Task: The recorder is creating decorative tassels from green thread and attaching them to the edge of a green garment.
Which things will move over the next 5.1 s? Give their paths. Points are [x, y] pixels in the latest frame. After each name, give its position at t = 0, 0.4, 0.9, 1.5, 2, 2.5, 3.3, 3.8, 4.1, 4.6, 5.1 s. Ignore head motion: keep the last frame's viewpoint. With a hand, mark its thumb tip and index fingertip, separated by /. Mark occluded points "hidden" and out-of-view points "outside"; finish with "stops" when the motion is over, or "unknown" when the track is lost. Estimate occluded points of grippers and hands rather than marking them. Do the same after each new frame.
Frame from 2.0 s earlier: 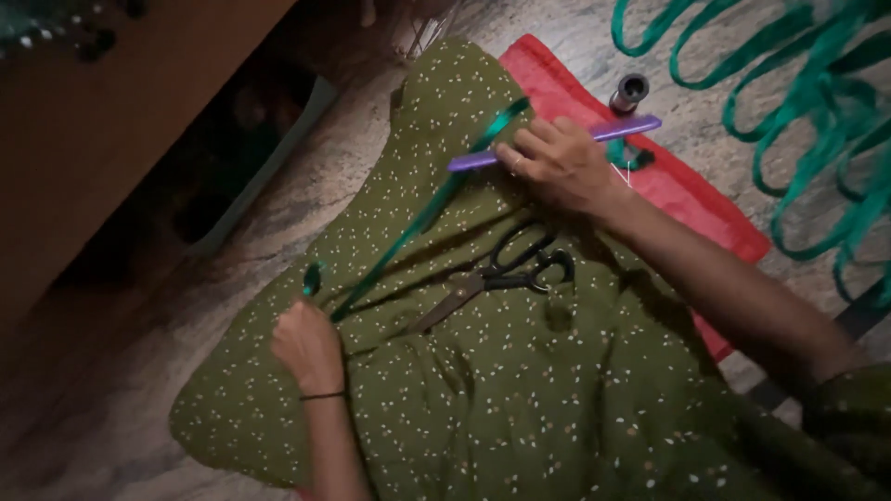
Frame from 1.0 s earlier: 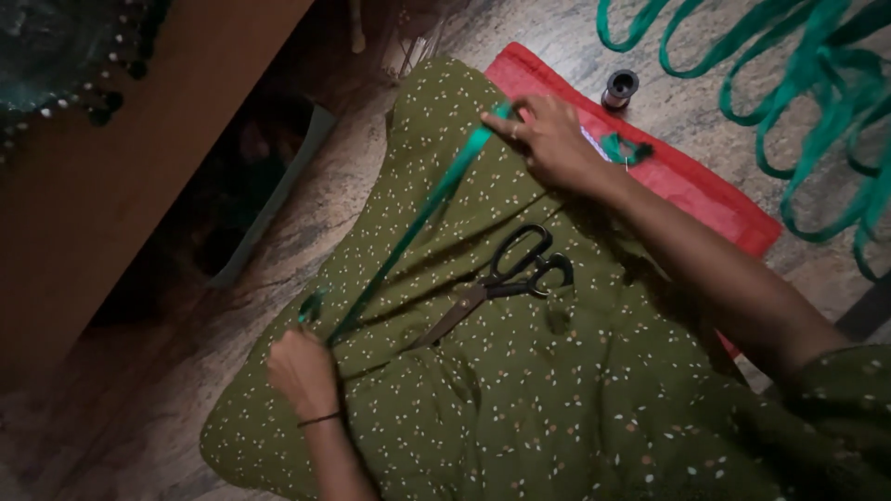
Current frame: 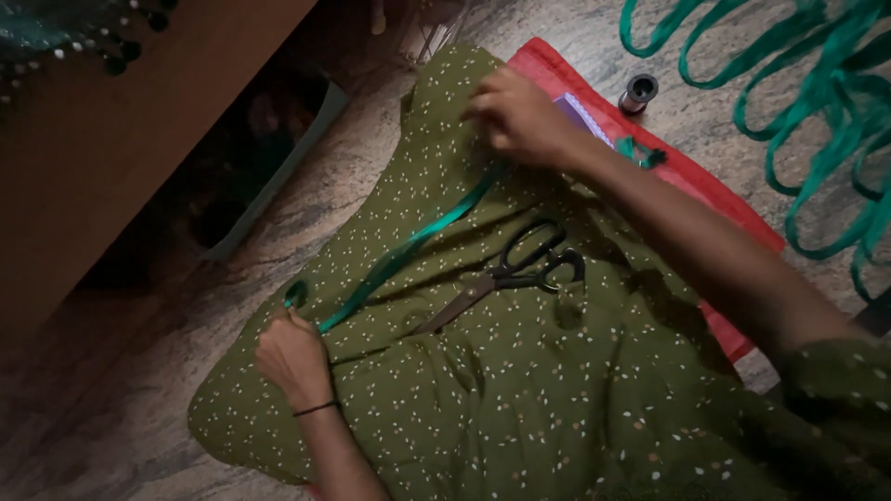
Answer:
green thread bundle: [401, 255] [393, 263] [396, 256] [365, 282] [357, 274] [372, 264] [381, 256] [366, 277] [421, 227] [425, 228] [428, 222]
purple comb: [585, 122] [585, 122] [585, 122] [585, 122] [585, 122] [585, 122] [585, 122] [585, 122] [585, 122] [569, 155] [445, 203]
left hand: [292, 310]/[289, 317] [292, 313]/[290, 316] [292, 311]/[287, 315] [193, 355]/[208, 333] [161, 381]/[169, 354] [244, 309]/[261, 293] [268, 325]/[301, 303] [184, 336]/[207, 306] [268, 292]/[283, 275] [285, 286]/[300, 272] [336, 271]/[335, 271]
right hand: [491, 125]/[465, 115] [488, 168]/[484, 155] [493, 152]/[488, 153] [538, 152]/[510, 150] [541, 154]/[518, 152] [408, 209]/[398, 199] [358, 347]/[327, 327] [513, 183]/[514, 184] [597, 69]/[604, 42] [593, 167]/[609, 138] [497, 207]/[474, 189]

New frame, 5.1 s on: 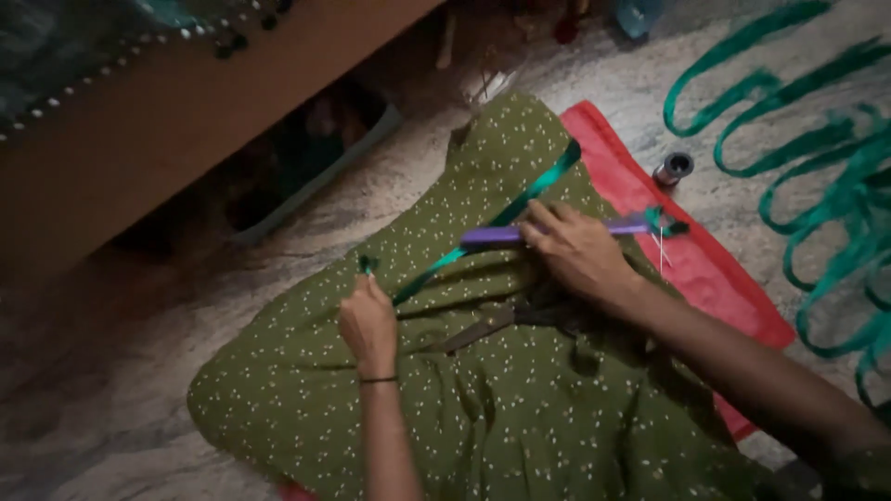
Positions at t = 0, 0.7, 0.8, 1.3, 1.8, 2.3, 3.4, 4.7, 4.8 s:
green thread bundle: [466, 248] [472, 236] [468, 238] [465, 235] [460, 232] [462, 226] [441, 247] [429, 249] [427, 253]
purple comb: [557, 231] [635, 190] [645, 184] [616, 188] [612, 153] [622, 189] hidden [626, 209] [626, 209]
left hand: [370, 278]/[367, 278] [375, 291]/[375, 298] [375, 291]/[374, 300] [373, 297]/[372, 312] [360, 299]/[359, 311] [347, 301]/[347, 314] [316, 307]/[308, 311] [310, 307]/[305, 316] [310, 307]/[303, 318]
right hand: [544, 245]/[525, 224] [617, 201]/[602, 182] [615, 192]/[615, 181] [594, 198]/[575, 181] [605, 177]/[600, 162] [618, 195]/[627, 179] [565, 159]/[565, 140] [561, 175]/[556, 164] [551, 187]/[549, 176]

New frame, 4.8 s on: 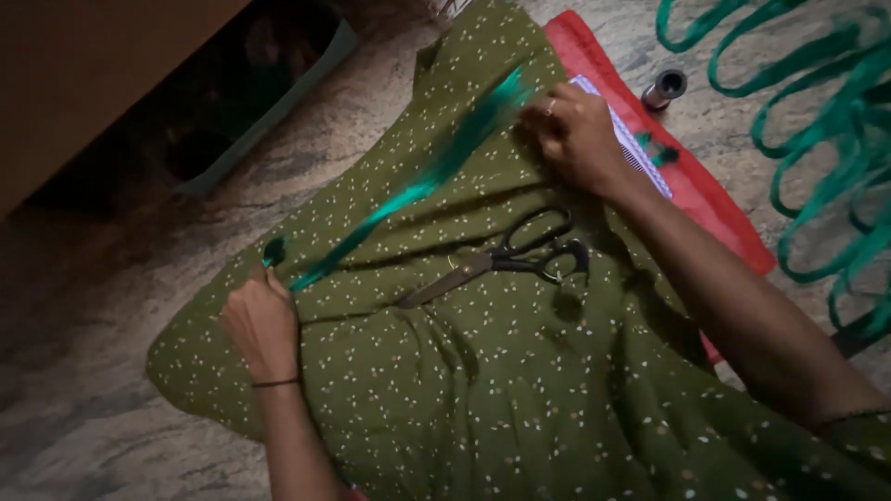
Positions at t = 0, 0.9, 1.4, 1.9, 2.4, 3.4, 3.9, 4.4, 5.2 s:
green thread bundle: [397, 202] [402, 209] [374, 220] [356, 248] [357, 256] [359, 259] [356, 263] [354, 249] [393, 217]
left hand: [270, 268]/[264, 280] [267, 277]/[263, 288] [129, 313]/[144, 291] [124, 332]/[154, 306] [161, 320]/[187, 301] [163, 322]/[189, 301] [151, 328]/[175, 305] [155, 325]/[177, 303] [266, 265]/[266, 265]
right hand: [530, 120]/[527, 106] [514, 141]/[516, 121] [527, 136]/[537, 121] [528, 164]/[531, 152] [509, 169]/[497, 157] [429, 244]/[430, 236] [457, 220]/[450, 214] [541, 139]/[535, 132] [529, 114]/[532, 105]

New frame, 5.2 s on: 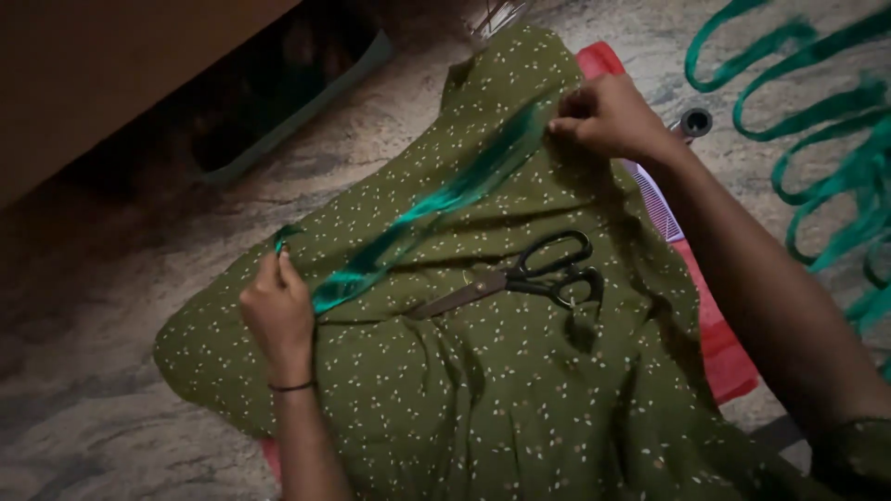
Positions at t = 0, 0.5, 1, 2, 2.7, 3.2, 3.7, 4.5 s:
green thread bundle: [411, 218] [408, 220] [409, 223] [404, 224] [402, 222] [402, 227] [400, 224] [391, 228]
right hand: [555, 128]/[559, 120] [559, 175]/[554, 162] [570, 153]/[547, 118] [500, 189]/[494, 140] [549, 134]/[515, 103] [513, 190]/[505, 144] [532, 167]/[506, 141] [514, 140]/[502, 135]

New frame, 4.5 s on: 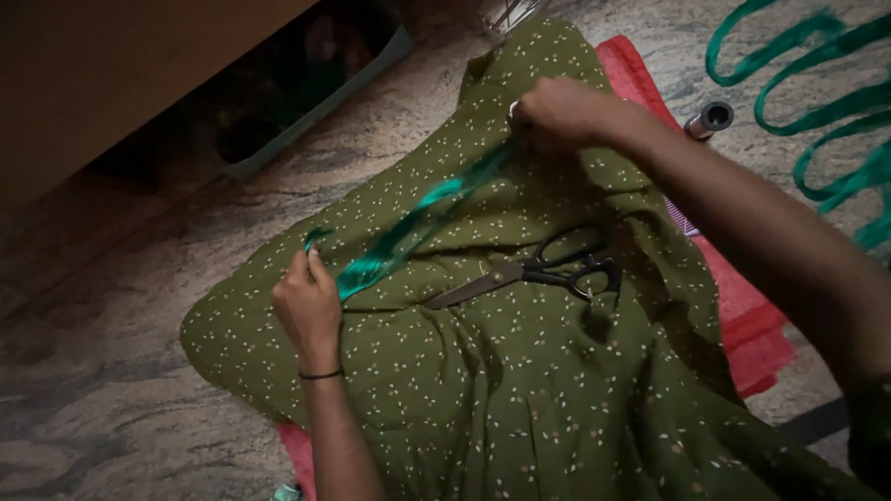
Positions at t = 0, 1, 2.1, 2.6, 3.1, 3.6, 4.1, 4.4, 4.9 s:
green thread bundle: [411, 223] [404, 229] [504, 74] [469, 176] [475, 189] [485, 189] [467, 192] [473, 198] [472, 198]
purple comb: [679, 217] [679, 217] [679, 217] [662, 160] [603, 126] [702, 26] [630, 121] [693, 74] [686, 188]
left hand: [313, 252]/[312, 258] [278, 247]/[288, 243] [431, 175]/[454, 177] [426, 219]/[432, 224] [420, 210]/[411, 197] [441, 202]/[434, 178] [422, 214]/[419, 199] [416, 222]/[414, 209] [424, 205]/[401, 169]
right hand: [534, 138]/[523, 133] [510, 70]/[499, 74] outside [668, 164]/[676, 157] [600, 137]/[577, 107] [670, 48]/[670, 35] [613, 142]/[589, 108] [684, 103]/[693, 94] [515, 197]/[494, 161]

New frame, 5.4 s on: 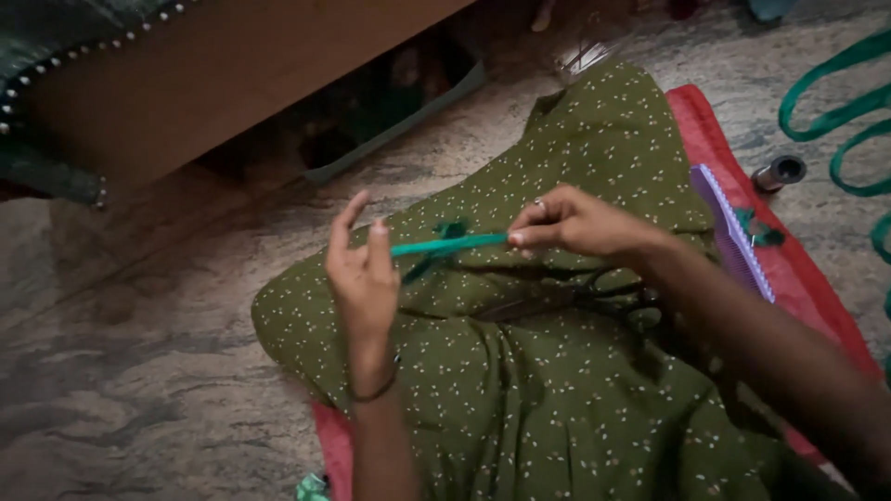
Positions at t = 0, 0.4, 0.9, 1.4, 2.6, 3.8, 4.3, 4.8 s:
green thread bundle: [432, 248] [398, 304] [398, 308] [408, 315] [422, 297] [422, 302] [427, 312] [407, 322]
purple comb: [732, 232] [732, 232] [732, 232] [732, 232] [755, 202] [824, 221] stops
black-handled scissors: [574, 298] [574, 298] [574, 298] [574, 298] [574, 298] [600, 287] [654, 282] [607, 285]
left hand: [379, 225]/[367, 191] [304, 306]/[302, 289] [304, 330]/[303, 318] [519, 259]/[510, 239] [528, 267]/[526, 258] [497, 249]/[499, 244] [447, 236]/[447, 228] [430, 209]/[432, 211]
right hand: [516, 239]/[511, 247] [545, 242]/[539, 247] [535, 240]/[533, 248] [520, 261]/[519, 263] [727, 244]/[750, 227] [633, 325]/[602, 291] [712, 316]/[693, 286] [603, 346]/[619, 316]

